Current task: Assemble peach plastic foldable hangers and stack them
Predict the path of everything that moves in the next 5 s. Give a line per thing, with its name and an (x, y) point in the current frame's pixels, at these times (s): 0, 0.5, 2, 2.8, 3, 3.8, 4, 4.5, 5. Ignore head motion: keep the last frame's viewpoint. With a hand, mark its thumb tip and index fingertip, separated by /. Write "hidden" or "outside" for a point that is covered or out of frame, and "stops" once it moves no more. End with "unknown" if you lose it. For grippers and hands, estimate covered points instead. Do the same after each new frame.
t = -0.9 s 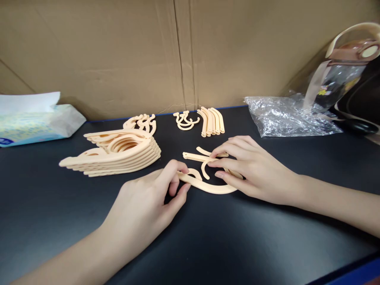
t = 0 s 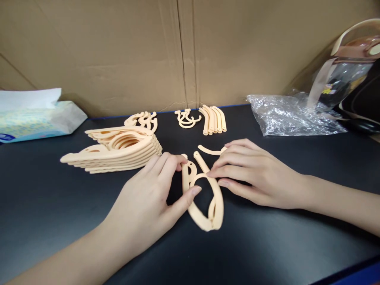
peach foldable hanger: (203, 192) (188, 192) (186, 198) (188, 201) (189, 201) (192, 196) (191, 193) (188, 190) (183, 188)
small curved peach hanger extension: (216, 153) (216, 153) (220, 160) (231, 177) (236, 184) (238, 177) (236, 174) (245, 174) (252, 166)
left hand: (196, 184)/(188, 166) (187, 177)/(192, 171) (178, 182)/(186, 186) (184, 195)/(190, 188) (181, 195)/(189, 187) (203, 215)/(220, 194) (203, 214)/(224, 187) (198, 205)/(222, 185) (201, 209)/(209, 205)
right hand: (220, 181)/(209, 180) (219, 183)/(209, 179) (229, 158)/(218, 157) (224, 181)/(228, 180) (221, 178)/(233, 177) (230, 178)/(237, 180) (230, 171)/(235, 176) (231, 160)/(227, 164) (255, 171)/(247, 174)

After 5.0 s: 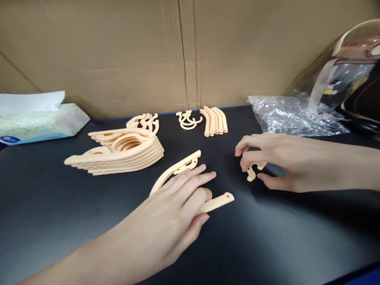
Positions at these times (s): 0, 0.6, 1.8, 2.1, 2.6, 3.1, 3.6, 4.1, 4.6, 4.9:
peach foldable hanger: (185, 190) (185, 190) (188, 185) (188, 183) (189, 181) (190, 183) (190, 185) (192, 185) stops
small curved peach hanger extension: (254, 168) (241, 165) (240, 175) (239, 178) (236, 175) (237, 179) (239, 181) (240, 181) (241, 182) (241, 184)
left hand: (204, 211)/(212, 207) (202, 210)/(204, 214) (199, 203)/(201, 209) (197, 201)/(199, 207) (197, 199)/(198, 207) (198, 201)/(202, 205) (199, 201)/(206, 202) (200, 202)/(208, 202) (201, 204)/(209, 204) (201, 206)/(209, 205)
right hand: (258, 172)/(250, 176) (243, 166)/(239, 170) (228, 186)/(226, 179) (230, 184)/(223, 184) (229, 179)/(225, 182) (227, 190)/(236, 191) (226, 188)/(241, 192) (227, 187)/(242, 191) (226, 190)/(241, 193) (225, 191)/(244, 195)

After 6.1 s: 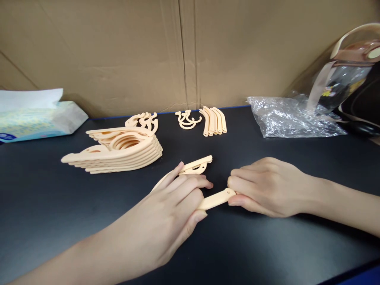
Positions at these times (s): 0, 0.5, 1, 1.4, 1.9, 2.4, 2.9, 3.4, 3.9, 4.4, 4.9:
peach foldable hanger: (191, 192) (192, 192) (191, 194) (187, 188) (191, 189) (194, 195) (197, 183) (198, 182) (201, 182) (204, 180) (209, 177)
small curved peach hanger extension: (239, 192) (242, 195) (245, 199) (240, 189) (227, 173) (226, 186) (214, 184) (213, 193) (216, 188) (214, 181) (219, 172)
left hand: (199, 210)/(207, 209) (198, 209)/(205, 210) (201, 214)/(206, 214) (190, 184)/(197, 175) (191, 180)/(195, 170) (191, 183)/(195, 166) (183, 179)/(193, 159) (182, 180)/(195, 159) (176, 180)/(199, 164) (182, 178)/(198, 165) (194, 190)/(198, 164)
right hand: (229, 197)/(242, 197) (228, 197)/(242, 197) (227, 206)/(246, 199) (236, 181)/(241, 190) (227, 176)/(214, 170) (230, 225)/(224, 204) (230, 197)/(226, 198) (232, 195)/(221, 200) (230, 185)/(220, 188) (227, 178)/(223, 178) (225, 171)/(221, 172)

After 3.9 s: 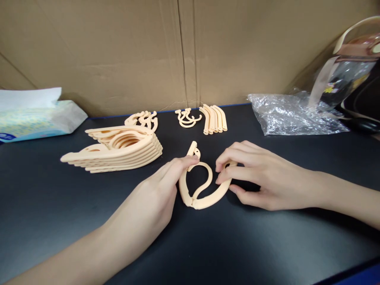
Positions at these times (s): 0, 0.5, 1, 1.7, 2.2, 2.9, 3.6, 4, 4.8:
peach foldable hanger: (202, 180) (205, 179) (210, 175) (196, 181) (195, 181) (197, 175) (202, 179) (202, 180) (101, 113)
small curved peach hanger extension: (217, 187) (215, 180) (219, 170) (191, 167) (191, 167) (192, 162) (197, 165) (197, 166) hidden
left hand: (176, 179)/(199, 162) (182, 177)/(198, 163) (194, 189)/(199, 162) (205, 202)/(197, 160) (204, 201)/(198, 159) (201, 196)/(197, 158) (205, 201)/(202, 159) (203, 198)/(199, 162) (98, 139)/(89, 92)
right hand: (231, 183)/(221, 187) (228, 176)/(224, 176) (226, 169)/(222, 170) (227, 176)/(210, 170) (220, 197)/(211, 180) (225, 181)/(221, 165) (219, 176)/(240, 185) (220, 175)/(241, 185) (223, 158)/(226, 170)

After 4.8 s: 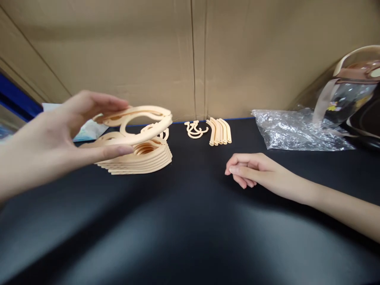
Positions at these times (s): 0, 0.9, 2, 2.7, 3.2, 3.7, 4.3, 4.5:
peach foldable hanger: (132, 127) (132, 145) stops
left hand: (130, 147)/(124, 110) (132, 151)/(133, 127) (130, 156)/(133, 123) (121, 156)/(122, 127) (120, 157)/(121, 126) (120, 157)/(121, 127) (120, 153)/(124, 119) (166, 170)/(173, 145)

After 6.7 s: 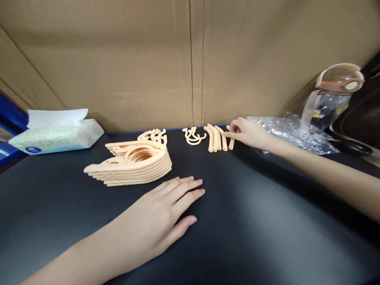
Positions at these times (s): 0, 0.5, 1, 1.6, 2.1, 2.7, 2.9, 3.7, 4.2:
pair of peach hanger arms: (228, 138) (232, 137) (238, 126) (212, 168) stops
left hand: (192, 216)/(206, 194) (192, 214)/(206, 194) (192, 216)/(206, 194) (191, 197)/(200, 176) (192, 200)/(199, 182) (193, 199)/(199, 179) (201, 215)/(214, 197) (206, 224)/(215, 205) (205, 224)/(214, 205)
right hand: (224, 134)/(231, 135) (228, 134)/(232, 131) (234, 127)/(238, 123) (222, 172)/(230, 166) (222, 174)/(229, 169) (220, 175)/(227, 171) (218, 173)/(225, 170) (161, 127)/(155, 127) (149, 131)/(153, 133)

